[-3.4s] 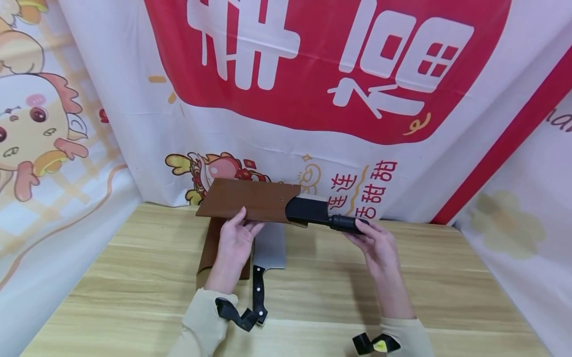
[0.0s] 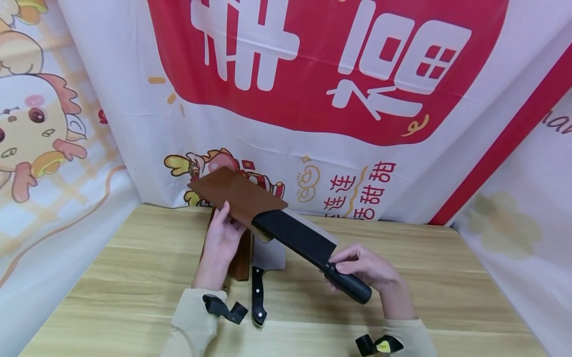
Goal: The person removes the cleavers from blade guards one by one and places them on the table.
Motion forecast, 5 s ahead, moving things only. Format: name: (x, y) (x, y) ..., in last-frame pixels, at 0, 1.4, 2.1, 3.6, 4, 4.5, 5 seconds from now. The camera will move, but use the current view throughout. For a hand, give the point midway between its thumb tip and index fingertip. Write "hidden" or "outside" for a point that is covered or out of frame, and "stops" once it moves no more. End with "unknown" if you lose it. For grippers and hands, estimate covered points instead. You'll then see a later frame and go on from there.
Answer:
black cleaver: (308, 243) (329, 232) (347, 223) (365, 234) (366, 236) (366, 238) (364, 240)
brown leather blade guard: (237, 195) (240, 194) (271, 208) (308, 240) (310, 243) (311, 245) (311, 249)
left hand: (223, 198) (227, 200) (252, 208) (290, 232) (292, 234) (291, 237) (289, 239)
right hand: (325, 268) (341, 254) (352, 246) (365, 250) (365, 250) (365, 252) (363, 254)

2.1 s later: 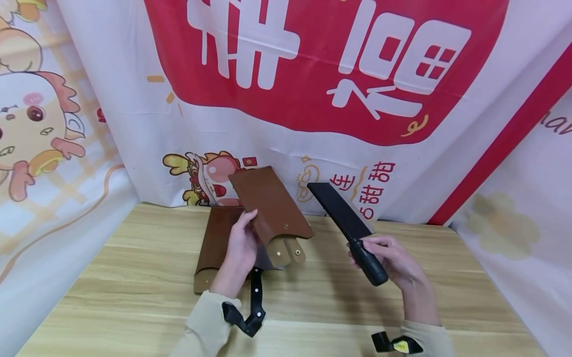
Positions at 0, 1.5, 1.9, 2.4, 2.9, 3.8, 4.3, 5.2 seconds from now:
black cleaver: (347, 222) (365, 233) (366, 235) (366, 237) (364, 240) (360, 244) (360, 246) (357, 249)
brown leather blade guard: (271, 207) (308, 239) (310, 242) (311, 245) (310, 248) stops
left hand: (251, 208) (290, 231) (292, 234) (291, 236) (289, 239) (289, 244) (291, 244) (296, 245)
right hand: (353, 245) (365, 249) (365, 250) (365, 252) (362, 254) (360, 256) (359, 256) (353, 265)

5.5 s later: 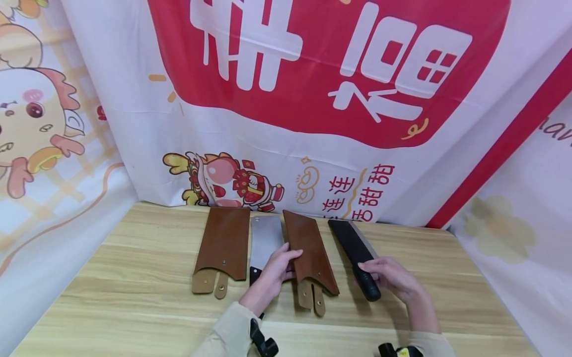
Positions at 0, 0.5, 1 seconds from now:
right hand: (351, 270) (350, 273) (341, 278)

